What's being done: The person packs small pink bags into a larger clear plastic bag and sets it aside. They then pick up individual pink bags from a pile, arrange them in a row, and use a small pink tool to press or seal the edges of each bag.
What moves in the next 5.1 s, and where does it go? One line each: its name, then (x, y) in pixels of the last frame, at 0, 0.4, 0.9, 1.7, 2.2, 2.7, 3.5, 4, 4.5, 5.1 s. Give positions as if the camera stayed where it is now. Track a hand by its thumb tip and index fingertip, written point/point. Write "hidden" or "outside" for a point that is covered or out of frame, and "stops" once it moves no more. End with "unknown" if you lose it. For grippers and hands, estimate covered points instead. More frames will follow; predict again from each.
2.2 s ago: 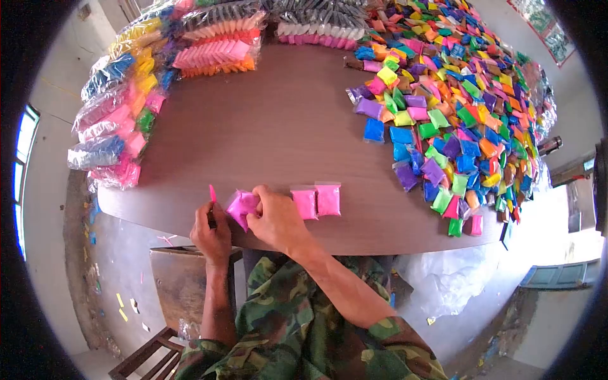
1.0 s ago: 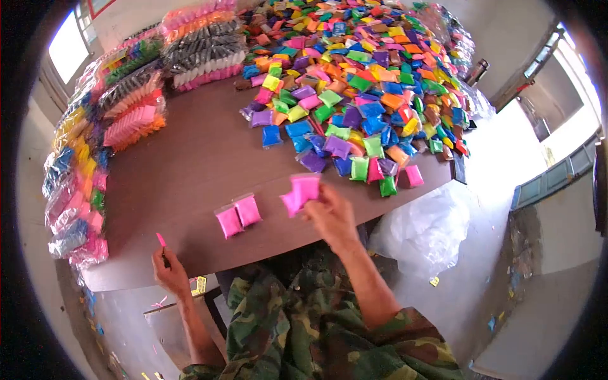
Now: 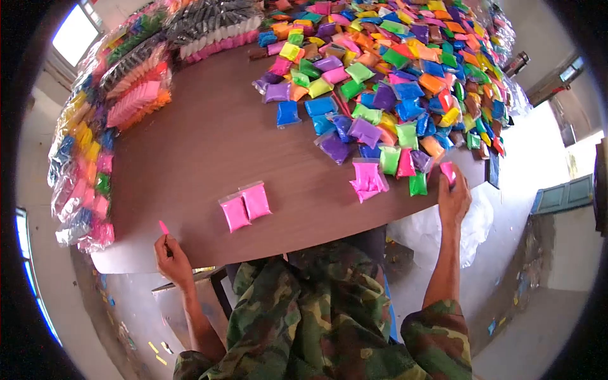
small pink bag: (447, 172) (324, 228) (316, 213) (314, 217) (310, 212) (312, 208) (312, 210) (313, 210) (315, 212) (302, 207)
right hand: (443, 178)/(453, 165) (317, 237)/(330, 215) (312, 248)/(318, 224) (315, 250)/(317, 219) (317, 248)/(307, 222) (304, 252)/(301, 215) (309, 245)/(311, 209) (308, 246)/(312, 210) (319, 245)/(317, 211) (300, 231)/(301, 202)

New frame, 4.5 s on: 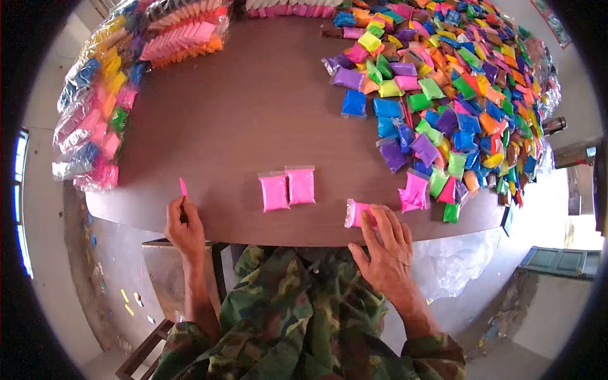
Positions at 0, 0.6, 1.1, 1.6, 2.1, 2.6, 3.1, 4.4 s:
small pink tool: (183, 187) (184, 187) (183, 188) (183, 188) (220, 196) hidden hidden hidden
small pink bag: (275, 192) (275, 192) (275, 192) (275, 192) (275, 192) (240, 180) (225, 176) (216, 167)
small pink bag: (301, 185) (301, 185) (301, 185) (301, 185) (301, 185) (264, 179) (248, 177) (242, 171)
small pink bag: (359, 214) (349, 205) (326, 182) (325, 180) (323, 179) (289, 175) (274, 173) (267, 170)
left hand: (186, 200)/(183, 197) (186, 200)/(183, 198) (186, 199)/(183, 198) (186, 198)/(184, 197) (218, 210)/(214, 207) (255, 197)/(254, 192) (231, 194)/(230, 191) (235, 196)/(235, 189)
right hand: (354, 247)/(365, 214) (340, 228)/(352, 201) (320, 212)/(330, 177) (324, 218)/(324, 188) (317, 216)/(321, 188) (279, 215)/(284, 184) (267, 213)/(270, 180) (265, 205)/(263, 178)

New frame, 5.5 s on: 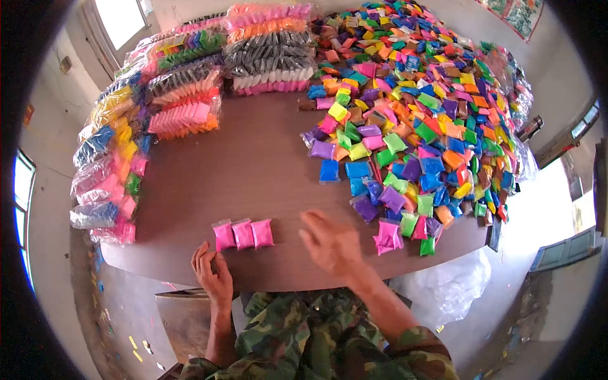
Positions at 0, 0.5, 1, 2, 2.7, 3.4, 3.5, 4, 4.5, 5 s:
small pink bag: hidden (425, 152) (425, 156) (306, 243) (309, 239) (312, 245) (311, 245) (334, 236) (324, 235) (310, 228)
small blue bag: (431, 164) (429, 165) (416, 174) stops
right hand: (304, 233)/(305, 217) (429, 166)/(436, 154) (426, 165)/(430, 155) (317, 250)/(309, 232) (296, 272)/(304, 242) (319, 268)/(330, 240) (315, 269)/(323, 244) (347, 238)/(339, 232) (339, 235)/(332, 233) (317, 232)/(317, 222)

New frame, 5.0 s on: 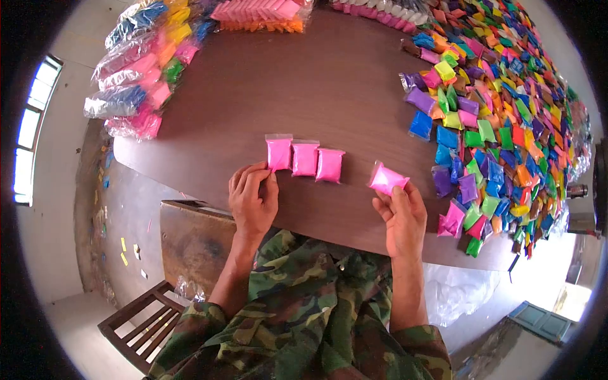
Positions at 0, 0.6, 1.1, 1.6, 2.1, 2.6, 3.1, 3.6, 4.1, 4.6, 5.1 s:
small pink tool: hidden hidden hidden hidden hidden (277, 185) (300, 192) (320, 198) (327, 193) stops
small pink bag: (388, 180) (357, 171) (359, 174) (356, 170) stops
left hand: (270, 174)/(265, 172) (271, 175)/(266, 173) (271, 176)/(266, 174) (269, 175)/(265, 172) (289, 165)/(287, 159) (289, 172)/(288, 168) (325, 187)/(324, 183) (310, 206)/(310, 202) (318, 203)/(316, 203) stops
right hand: (397, 188)/(396, 176) (352, 198)/(354, 176) (368, 201)/(380, 174) (354, 200)/(364, 173) (356, 200)/(366, 174) (355, 201)/(364, 175) (358, 203)/(370, 176) (368, 201)/(381, 179) stops

